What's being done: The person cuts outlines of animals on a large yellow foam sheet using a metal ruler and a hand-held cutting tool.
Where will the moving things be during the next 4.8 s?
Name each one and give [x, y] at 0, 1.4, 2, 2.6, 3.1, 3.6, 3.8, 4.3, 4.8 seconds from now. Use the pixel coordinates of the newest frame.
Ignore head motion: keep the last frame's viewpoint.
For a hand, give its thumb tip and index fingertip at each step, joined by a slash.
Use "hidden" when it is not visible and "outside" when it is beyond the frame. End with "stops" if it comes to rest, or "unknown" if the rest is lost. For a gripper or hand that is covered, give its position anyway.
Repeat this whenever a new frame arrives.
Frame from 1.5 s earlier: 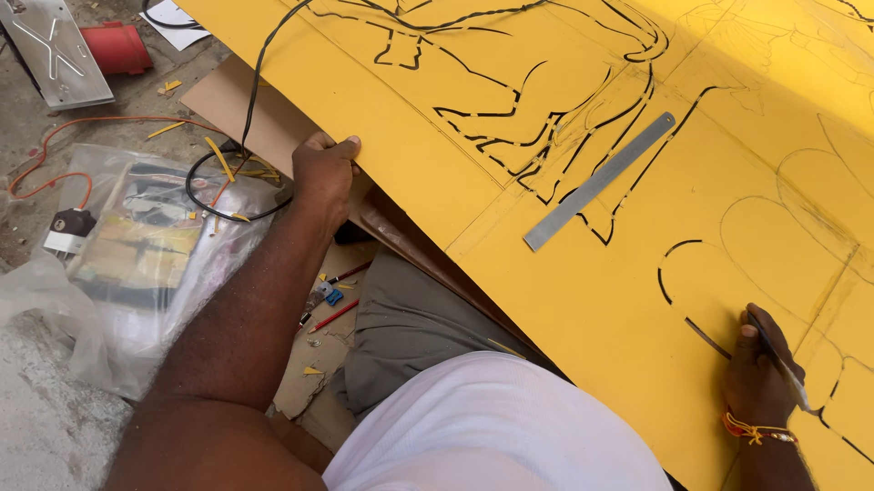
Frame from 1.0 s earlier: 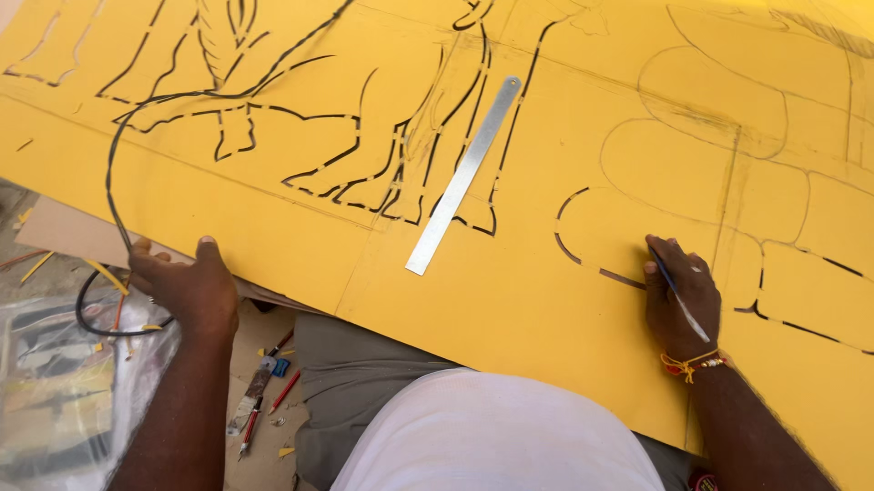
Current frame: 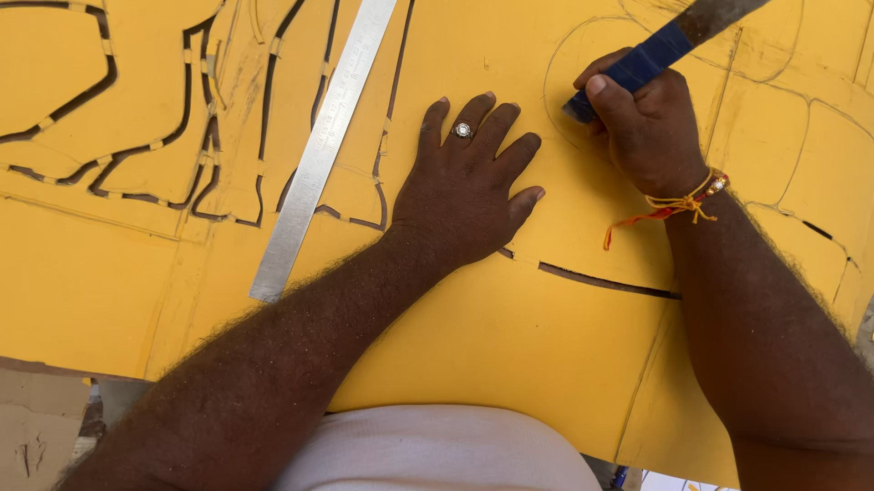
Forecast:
cutting blade with blue taped handle: [665, 46] [580, 73] [591, 82] [595, 67] [575, 67] [573, 57] [580, 49] [623, 42] [607, 40]
left hand: [535, 196]/[526, 136] [525, 185]/[517, 127] [519, 182]/[514, 123] [522, 183]/[512, 121] [522, 181]/[514, 121] [516, 182]/[508, 121] [513, 183]/[505, 121] stops
right hand: [593, 81]/[584, 94] [555, 87]/[569, 103] [559, 108]/[564, 105] [558, 75]/[562, 98] [546, 72]/[559, 93] [541, 90]/[550, 99] [541, 101]/[554, 108] [555, 85]/[559, 102] [539, 80]/[540, 96]

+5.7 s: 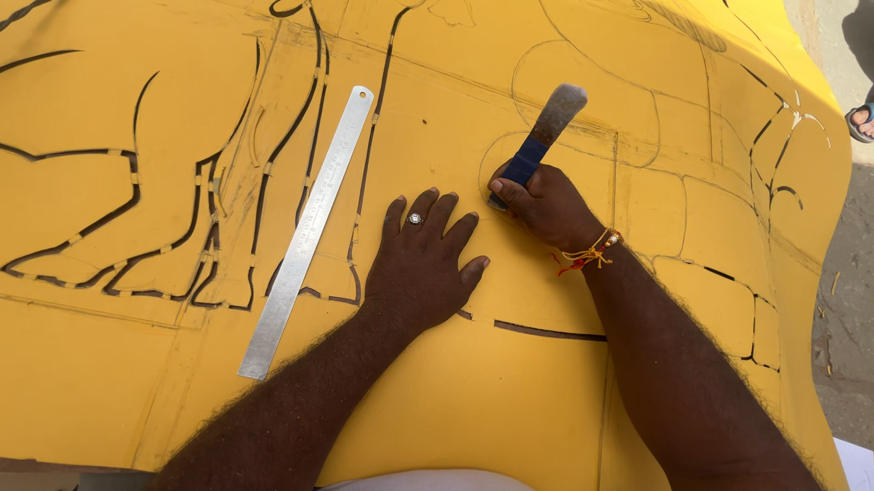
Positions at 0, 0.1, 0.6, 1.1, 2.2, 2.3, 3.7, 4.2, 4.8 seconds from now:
cutting blade with blue taped handle: [535, 147] [535, 150] [529, 148] [506, 150] [531, 161] [522, 168] hidden [577, 194] [559, 185]
left hand: [481, 263]/[467, 214] [482, 264]/[467, 215] [482, 265]/[467, 216] [477, 264]/[464, 216] [471, 264]/[454, 218] [464, 268]/[449, 220] [474, 251]/[484, 237] [498, 232]/[502, 225] [494, 235]/[498, 221]
right hand: [495, 182]/[500, 198] [495, 182]/[497, 196] [491, 182]/[501, 202] [484, 193]/[511, 211] [489, 190]/[485, 199] [481, 198]/[482, 211] unknown

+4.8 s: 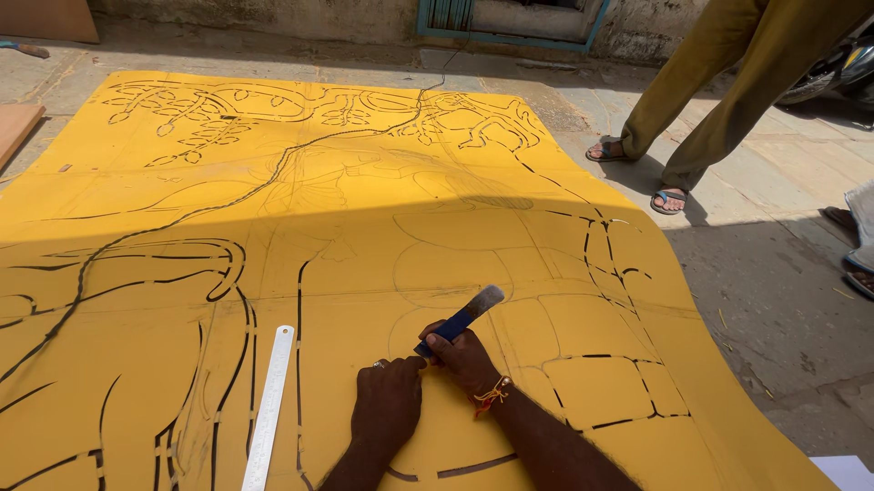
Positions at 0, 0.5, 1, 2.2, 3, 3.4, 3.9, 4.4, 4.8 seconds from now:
cutting blade with blue taped handle: [459, 322] [478, 314] [482, 307] [442, 327] [431, 326] [424, 324] [421, 323] [421, 326] [444, 309]
left hand: [422, 378]/[422, 366] [418, 378]/[426, 361] [408, 374]/[415, 351] [400, 384]/[378, 351] [398, 384]/[377, 354] stops
right hand: [430, 335]/[425, 339] [446, 326]/[440, 328] [454, 315]/[446, 317] [411, 354]/[420, 360] [405, 353]/[417, 360] [406, 356]/[421, 361] [405, 360]/[421, 364] [412, 363]/[428, 366] [417, 348]/[423, 353]

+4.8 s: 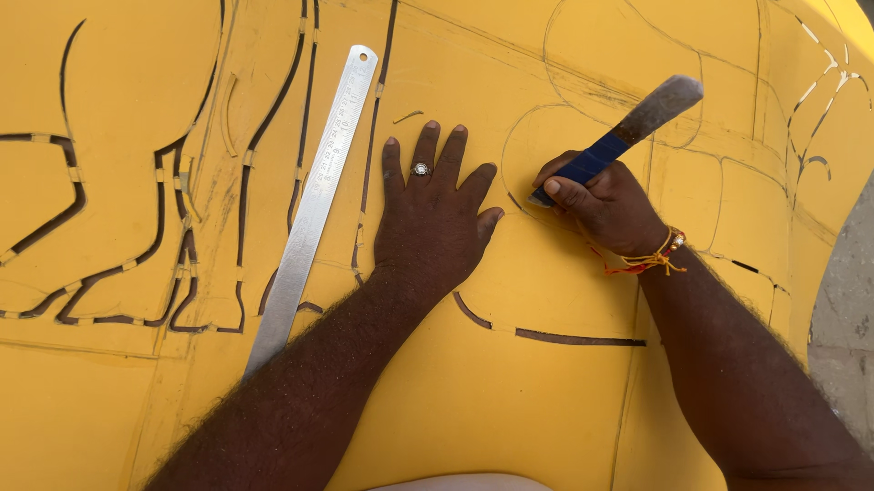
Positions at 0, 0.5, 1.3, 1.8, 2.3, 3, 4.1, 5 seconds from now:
cutting blade with blue taped handle: [610, 146] [623, 142] [637, 148] [588, 164] [581, 156] [551, 151] [596, 149] [611, 136]
left hand: [496, 215]/[483, 166] [508, 221]/[505, 211] [515, 197]/[517, 188] [496, 213]/[477, 164] [493, 218]/[471, 166] [495, 214]/[474, 159] [489, 219]/[478, 171] [498, 213]/[492, 203]
right hand: [546, 186]/[541, 194] [556, 164]/[546, 170] [572, 166]/[557, 173] [531, 194]/[529, 205] [523, 192]/[529, 205] [517, 192]/[539, 208] [536, 195]/[533, 203] [549, 163]/[537, 174]

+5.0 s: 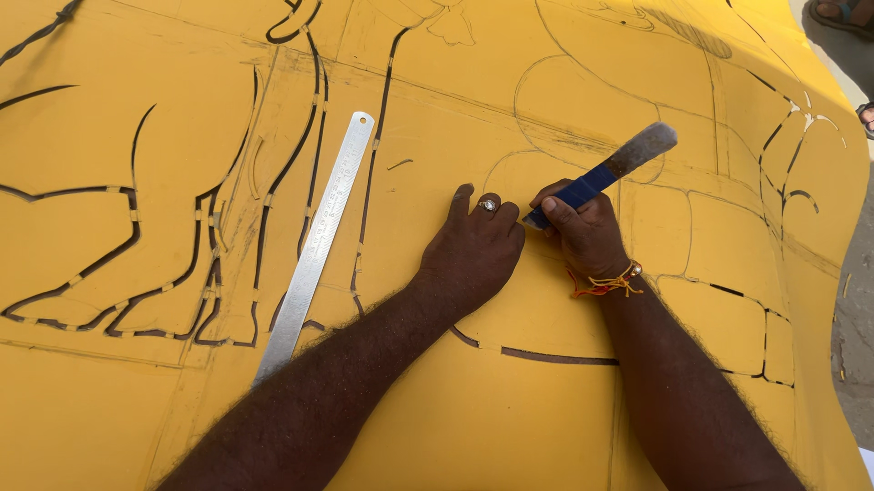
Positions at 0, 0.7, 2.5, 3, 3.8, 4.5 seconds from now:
cutting blade with blue taped handle: [598, 177] [618, 166] hidden outside [669, 281] [673, 275]
left hand: [504, 246]/[498, 237] [487, 202]/[488, 197] [512, 332]/[492, 269] [487, 327]/[465, 261] [484, 327]/[472, 262] [484, 329]/[476, 263]
right hand: [546, 202]/[537, 211] [570, 180]/[557, 185] unknown

